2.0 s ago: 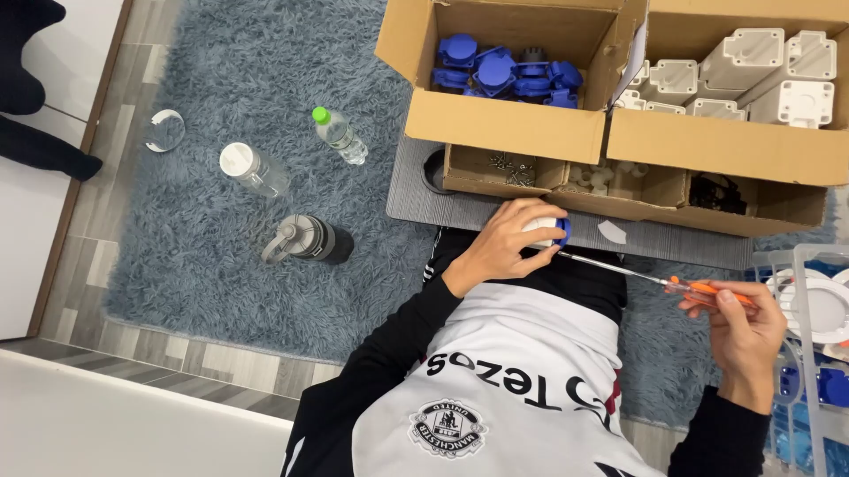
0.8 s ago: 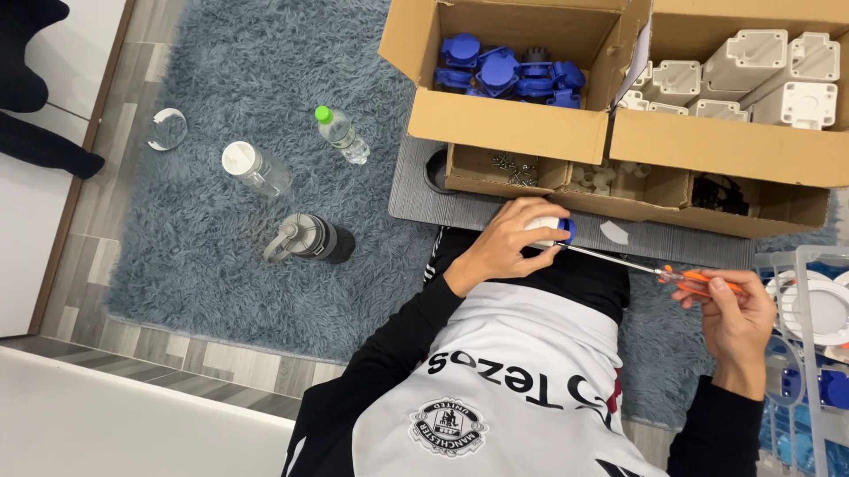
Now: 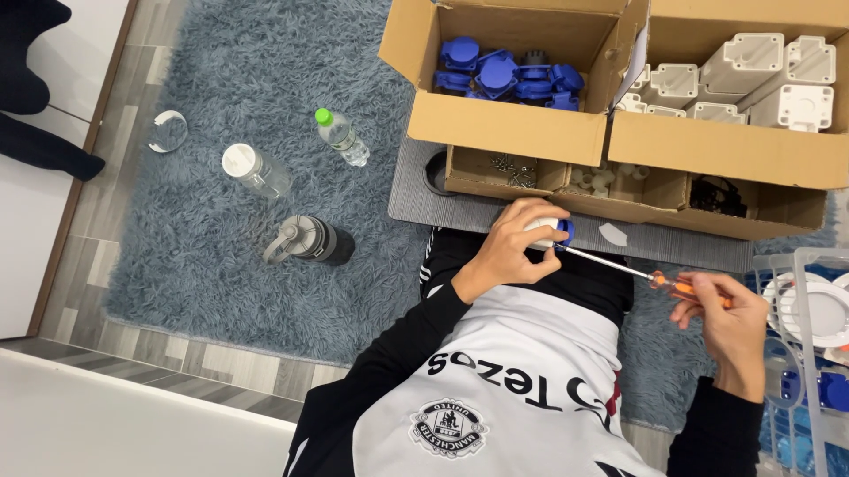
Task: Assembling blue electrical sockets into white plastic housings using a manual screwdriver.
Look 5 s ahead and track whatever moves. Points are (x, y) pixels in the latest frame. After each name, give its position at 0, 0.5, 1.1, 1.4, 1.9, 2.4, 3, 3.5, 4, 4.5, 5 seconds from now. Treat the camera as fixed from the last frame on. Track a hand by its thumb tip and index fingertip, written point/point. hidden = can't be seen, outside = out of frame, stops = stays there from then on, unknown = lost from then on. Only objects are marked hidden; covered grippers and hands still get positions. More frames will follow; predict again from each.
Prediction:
right hand: (698, 279)/(686, 279) (697, 276)/(680, 279) (691, 277)/(684, 272) (685, 295)/(701, 269) (686, 285)/(689, 269) (689, 276)/(685, 263) (687, 279)/(686, 268) (682, 285)/(686, 270) (689, 281)/(690, 271) (692, 283)/(682, 281) (700, 299)/(702, 288)

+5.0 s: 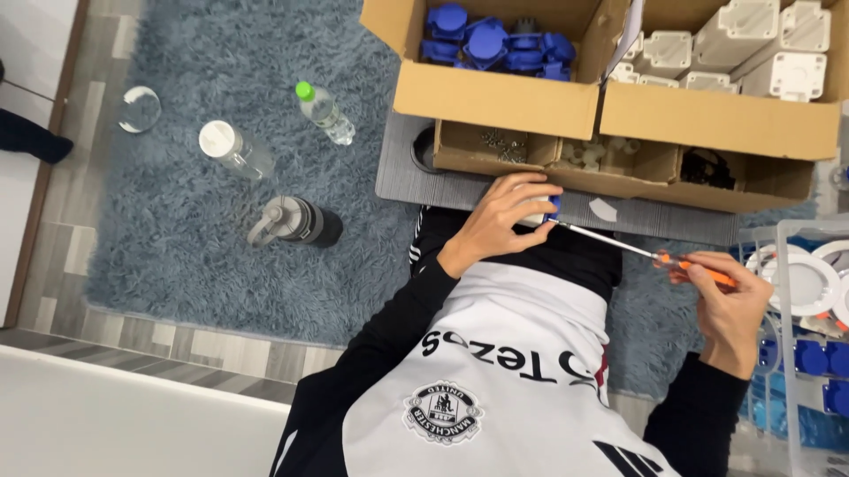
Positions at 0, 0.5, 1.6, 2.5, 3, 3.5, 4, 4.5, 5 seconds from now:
orange-handled screwdriver: (655, 257) (663, 254) (656, 239) (642, 245) (642, 246) (639, 245) stops
left hand: (548, 224)/(554, 211) (527, 184)/(533, 179) (547, 225)/(553, 185) (541, 226)/(548, 208) (540, 225)/(547, 211) (541, 227)/(548, 214) (535, 228)/(547, 215) (537, 226)/(543, 218) (537, 225)/(541, 219)
right hand: (690, 271)/(692, 260) (704, 264)/(702, 254) (707, 258)/(707, 247) (693, 258)/(696, 250) (696, 254)/(694, 247) (681, 263)/(685, 248) (668, 272)/(679, 249) (667, 270)/(681, 251) (667, 266)/(679, 243)

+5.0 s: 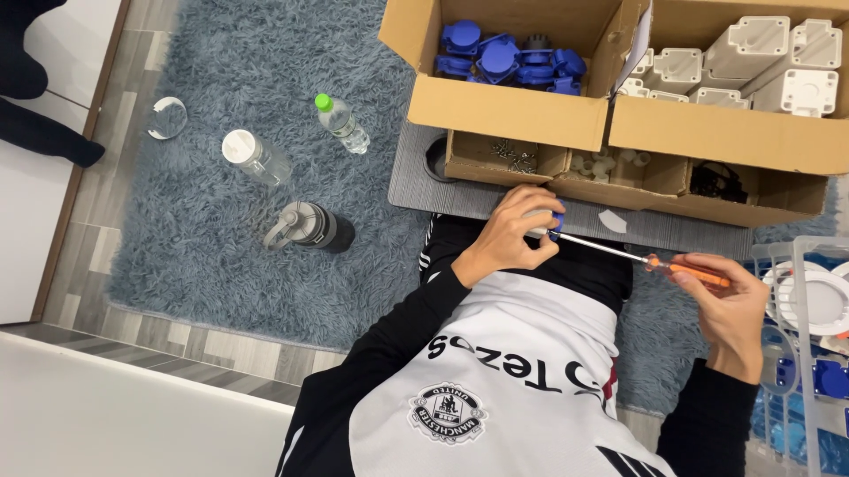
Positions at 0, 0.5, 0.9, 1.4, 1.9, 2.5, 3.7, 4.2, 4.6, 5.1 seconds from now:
orange-handled screwdriver: (645, 260) (645, 261) (646, 264) (647, 265) (649, 265) (653, 265) (610, 277) (531, 293) stops
left hand: (546, 236)/(549, 231) (546, 235)/(550, 231) (546, 235)/(551, 230) (544, 235)/(552, 229) (546, 236)/(554, 230) (547, 236)/(554, 229) (521, 189)/(528, 179) (537, 198)/(538, 184) (551, 240)/(573, 213) (552, 246)/(567, 217)
right hand: (678, 281)/(689, 258) (678, 275)/(685, 253) (687, 266)/(685, 251) (687, 263)/(684, 255) (685, 266)/(678, 261) (687, 263)/(683, 258) (640, 284)/(639, 274) (552, 308)/(549, 286) (553, 311)/(546, 295) (548, 306)/(546, 293)

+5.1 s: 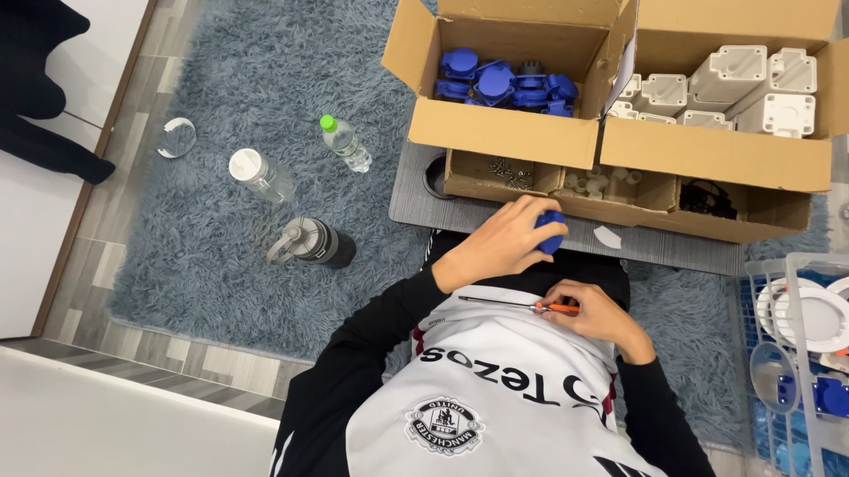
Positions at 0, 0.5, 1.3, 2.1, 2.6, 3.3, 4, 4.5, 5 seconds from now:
orange-handled screwdriver: (528, 305) (528, 306) (561, 310) (561, 310) (561, 310) (543, 307) (581, 316) (596, 270) (587, 258)
blue socket with flip lid: (549, 232) (535, 237) (549, 277) (556, 279) (529, 255) (506, 246) (486, 227) (486, 220) (491, 230)
thin black rubber gasket: hidden hidden hidden (573, 280) (747, 198) hidden hidden hidden hidden
left hand: (548, 259)/(562, 229) (547, 263)/(555, 222) (560, 311)/(555, 277) (564, 307)/(558, 279) (545, 285)/(525, 252) (493, 239)/(507, 226) (470, 217)/(488, 214) (509, 241)/(494, 197) (510, 246)/(507, 216)
right hand: (547, 319)/(544, 307) (547, 318)/(545, 305) (580, 271)/(581, 255) (586, 264)/(576, 267) (793, 215)/(787, 202) (555, 315)/(553, 303) (600, 342)/(583, 311) (619, 302)/(625, 273) (620, 291)/(626, 268)

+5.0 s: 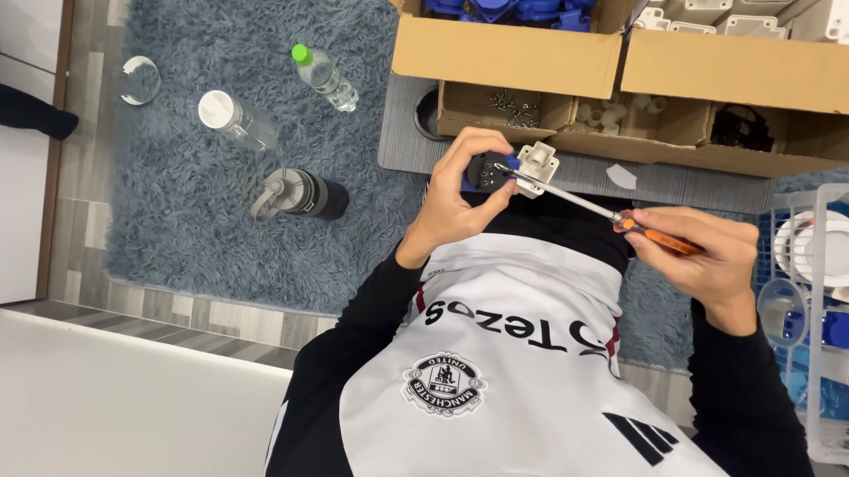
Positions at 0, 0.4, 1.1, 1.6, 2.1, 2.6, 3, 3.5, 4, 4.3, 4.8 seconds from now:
orange-handled screwdriver: (610, 216) (608, 226) (581, 233) (595, 219) (591, 214) (581, 226) (575, 230) (574, 233) (577, 228) (578, 235) (576, 226)
blue socket with flip lid: (490, 172) (485, 185) (478, 179) (483, 172) (484, 165) (483, 168) (481, 168) (483, 170) (487, 168) (487, 171) (485, 155)
left hand: (512, 190)/(509, 155) (505, 200)/(508, 178) (505, 183)/(506, 172) (509, 175)/(507, 160) (504, 164)/(508, 149) (501, 175)/(509, 158) (498, 178)/(506, 159) (501, 177)/(510, 161) (502, 178)/(513, 158) (503, 177)/(516, 162) (502, 164)/(513, 140)
right hand: (633, 235)/(642, 210) (625, 237)/(634, 221) (589, 246)/(588, 227) (594, 239)/(598, 219) (596, 236)/(604, 219) (588, 240)/(592, 220) (581, 246)/(586, 224) (584, 250)/(583, 226) (590, 238)/(596, 216) (588, 248)/(592, 228) (593, 241)/(599, 221)

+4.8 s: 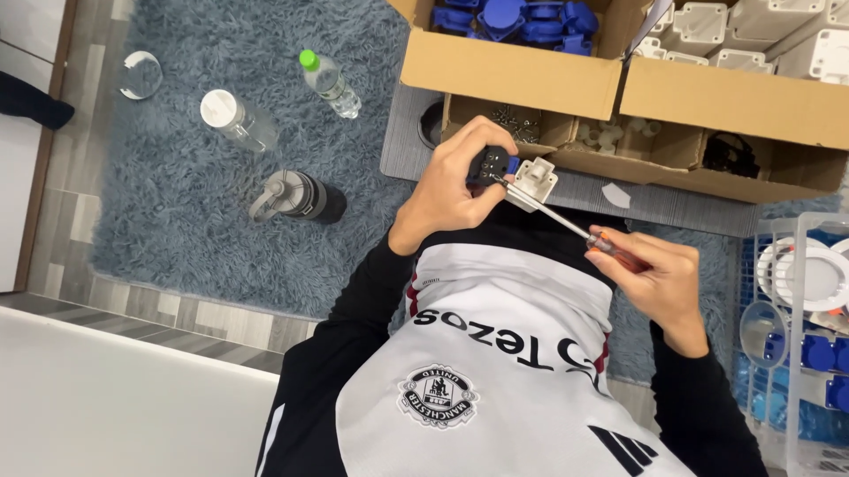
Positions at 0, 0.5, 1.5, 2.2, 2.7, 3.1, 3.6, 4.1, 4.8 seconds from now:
orange-handled screwdriver: (584, 235) (577, 247) (543, 266) (567, 280) stops
blue socket with flip lid: (491, 166) (497, 178) (467, 179) (516, 218) (537, 244) (538, 252) stops
left hand: (506, 175)/(519, 152) (502, 188)/(522, 169) (491, 188)/(488, 164) (528, 234)/(522, 206) (536, 226)/(553, 220) (533, 226)/(551, 235) (538, 235)/(554, 243) (537, 237)/(553, 245) (533, 232)/(547, 218)
right hand: (591, 255)/(597, 235) (582, 265)/(580, 245) (556, 279)/(549, 264) (544, 258)/(553, 225) (518, 249)/(546, 217) (553, 277)/(550, 237) (593, 238)/(561, 252) (587, 243)/(558, 253) (514, 273)/(546, 226)

